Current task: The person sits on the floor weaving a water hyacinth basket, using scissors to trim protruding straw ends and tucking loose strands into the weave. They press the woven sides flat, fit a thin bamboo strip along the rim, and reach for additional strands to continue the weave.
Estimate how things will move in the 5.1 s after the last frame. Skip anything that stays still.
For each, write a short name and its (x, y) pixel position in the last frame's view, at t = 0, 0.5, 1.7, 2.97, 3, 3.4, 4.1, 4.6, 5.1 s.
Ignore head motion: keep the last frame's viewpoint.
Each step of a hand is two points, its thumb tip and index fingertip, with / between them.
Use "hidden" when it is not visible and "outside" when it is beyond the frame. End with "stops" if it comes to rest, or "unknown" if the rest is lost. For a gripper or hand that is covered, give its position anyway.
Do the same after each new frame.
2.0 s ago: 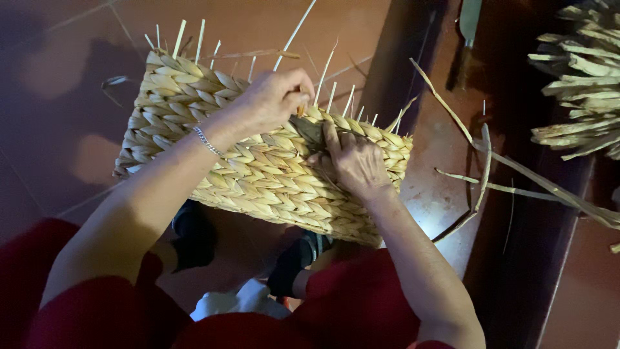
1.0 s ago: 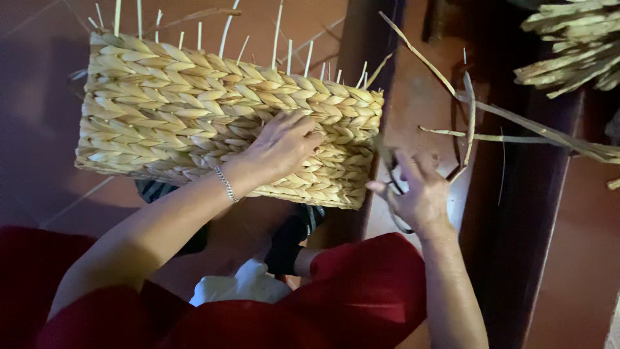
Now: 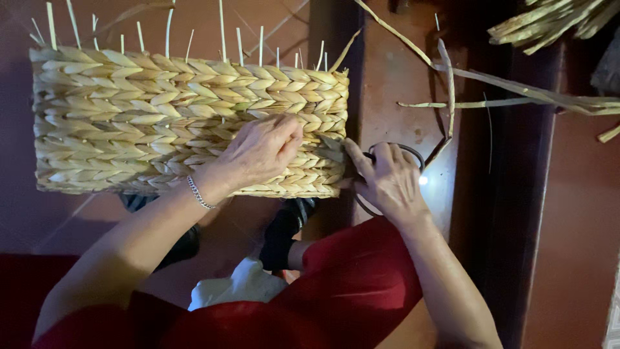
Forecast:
woven water hyacinth basket: (190, 124) (189, 123) (194, 115) (196, 109) stops
large metal scissors: (356, 163) (350, 160) (349, 152) (292, 169) (291, 169) (280, 172) (283, 167) (306, 148) (286, 134)
left hand: (296, 139)/(293, 135) (297, 144)/(296, 141) (220, 170)/(223, 156) (236, 162)/(239, 148) (236, 162)/(239, 148) (234, 161)/(236, 150) (243, 154)/(239, 145) (173, 194)/(193, 178) (101, 117)/(99, 106)
right hand: (346, 185)/(346, 138) (360, 165)/(343, 134) (336, 175)/(347, 134) (291, 187)/(276, 150) (292, 184)/(273, 150) (276, 187)/(264, 149) (271, 191)/(273, 149) (293, 171)/(296, 128) (274, 162)/(272, 115)

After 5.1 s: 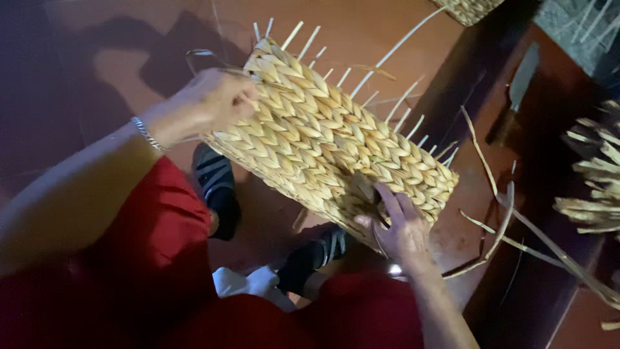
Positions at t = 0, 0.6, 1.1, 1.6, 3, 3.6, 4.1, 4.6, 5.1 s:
woven water hyacinth basket: (327, 150) (327, 144) (330, 144) (328, 145) (329, 147) (325, 151) (322, 152) (316, 150) (325, 163)
large metal scissors: (380, 204) (315, 146) (293, 137) (314, 153) (327, 130) (414, 149) (448, 235) (419, 244) (371, 250)
left hand: (254, 114)/(255, 104) (260, 102)/(257, 101) (265, 104)/(265, 106) (232, 74)/(229, 61) (291, 95)/(283, 97) (240, 58)/(238, 61) (230, 132)/(223, 107) (233, 124)/(229, 98) (215, 85)/(204, 62)
right hand: (358, 218)/(377, 184) (306, 161)/(308, 122) (274, 154)/(289, 113) (293, 172)/(310, 131) (318, 142)/(323, 101) (396, 150)/(414, 130) (442, 226)/(440, 232) (409, 239)/(414, 236) (352, 251)/(382, 232)

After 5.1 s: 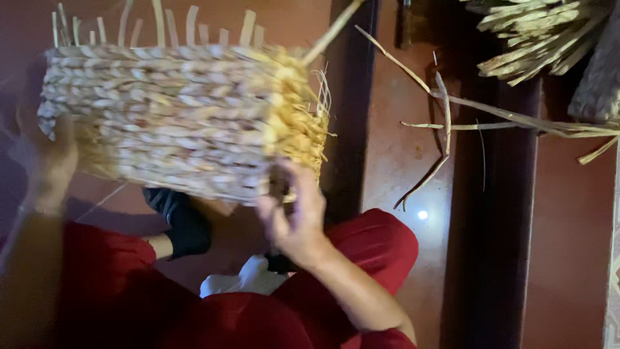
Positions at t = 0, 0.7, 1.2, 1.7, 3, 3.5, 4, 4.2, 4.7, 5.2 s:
woven water hyacinth basket: (179, 121) (154, 92) (190, 107) (214, 158) (180, 191) (178, 196) (175, 203) (180, 199) (183, 190) (183, 189)
large metal scissors: (281, 186) (306, 155) (333, 176) (341, 222) (358, 219) (316, 209) (316, 203) (349, 203) (315, 209) (275, 203)
left hand: (64, 105)/(43, 88) (93, 118)/(56, 75) (87, 155)/(74, 102) (131, 210)/(105, 170) (288, 218)/(296, 206) (271, 205)/(268, 195) (264, 201)/(258, 195) (200, 187)/(200, 181) (234, 205)/(230, 193) (208, 196)/(203, 194)
right hand: (265, 196)/(281, 163) (301, 133)/(306, 131) (322, 181)/(325, 165) (330, 232)/(342, 204) (341, 232)/(353, 198) (309, 228)/(309, 189) (310, 224)/(310, 183) (334, 222)/(341, 182) (321, 225)/(309, 195) (287, 224)/(265, 188)

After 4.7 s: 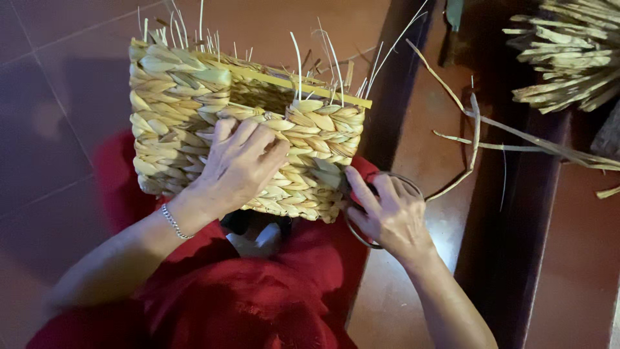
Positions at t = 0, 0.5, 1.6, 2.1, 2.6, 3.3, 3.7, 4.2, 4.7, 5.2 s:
large metal scissors: (351, 186) (317, 171) (331, 166) (314, 151) (291, 141) (339, 149) (322, 154) (278, 134) (277, 136) (282, 141)
left hand: (282, 162)/(283, 149) (263, 148)/(259, 145) (239, 131)/(240, 121) (259, 106)/(260, 103) (262, 113)/(260, 109) (240, 132)/(250, 121) (240, 114)/(242, 111) (237, 113)/(235, 110) (242, 111)/(239, 113) (244, 109)/(241, 109)
right hand: (351, 205)/(350, 169) (322, 195)/(314, 152) (335, 189)/(324, 147) (307, 174)/(308, 131) (281, 158)/(279, 113) (341, 172)/(340, 126) (321, 178)/(316, 131) (271, 153)/(267, 107) (269, 164)/(266, 112) (280, 157)/(273, 110)

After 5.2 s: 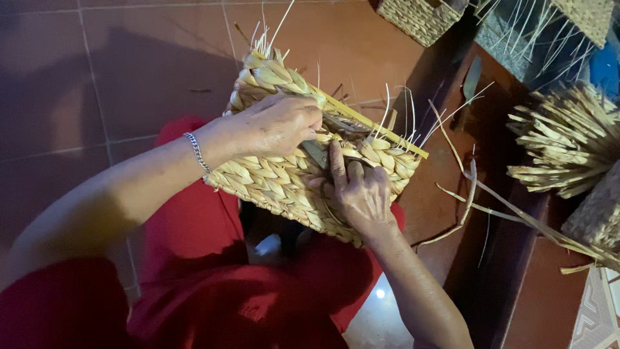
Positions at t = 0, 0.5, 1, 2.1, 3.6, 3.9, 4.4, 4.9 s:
large metal scissors: (332, 168) (336, 167) (331, 167) (325, 183) (316, 178) (332, 174) (328, 171) (323, 168)
left hand: (308, 133)/(304, 132) (314, 136)/(306, 134) (312, 132)/(307, 129) (263, 144)/(261, 137) (266, 136)/(261, 129) (271, 141)/(265, 137) (278, 137)/(275, 133) (277, 133)/(272, 131)
right hand: (322, 180)/(334, 141) (315, 184)/(335, 140) (320, 177)/(332, 138) (319, 204)/(321, 161) (311, 204)/(313, 157) (329, 198)/(332, 155) (325, 193)/(330, 148) (315, 186)/(324, 146)

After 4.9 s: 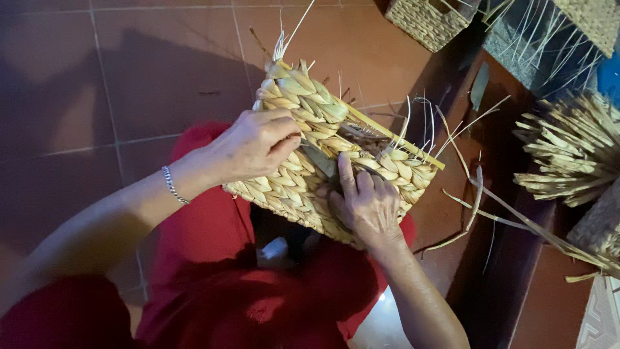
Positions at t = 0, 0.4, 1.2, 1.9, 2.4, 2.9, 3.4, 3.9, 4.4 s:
large metal scissors: (339, 174) (360, 182) (365, 145) (342, 138) (369, 136) (358, 125) (359, 128) (353, 126) (350, 128)
left hand: (296, 141)/(291, 138) (199, 96)/(200, 78) (310, 91)/(306, 93) (313, 86)/(308, 86) (301, 70)/(296, 59) (308, 62)/(299, 63) (329, 80)/(325, 76) (318, 85)/(320, 77) (329, 84)/(329, 84)
right hand: (330, 192)/(342, 152) (345, 198)/(363, 164) (355, 168)/(369, 124) (336, 154)/(347, 107) (354, 155)/(374, 115) (347, 146)/(364, 104) (347, 150)/(366, 107) (342, 143)/(358, 99) (335, 139)/(355, 94)

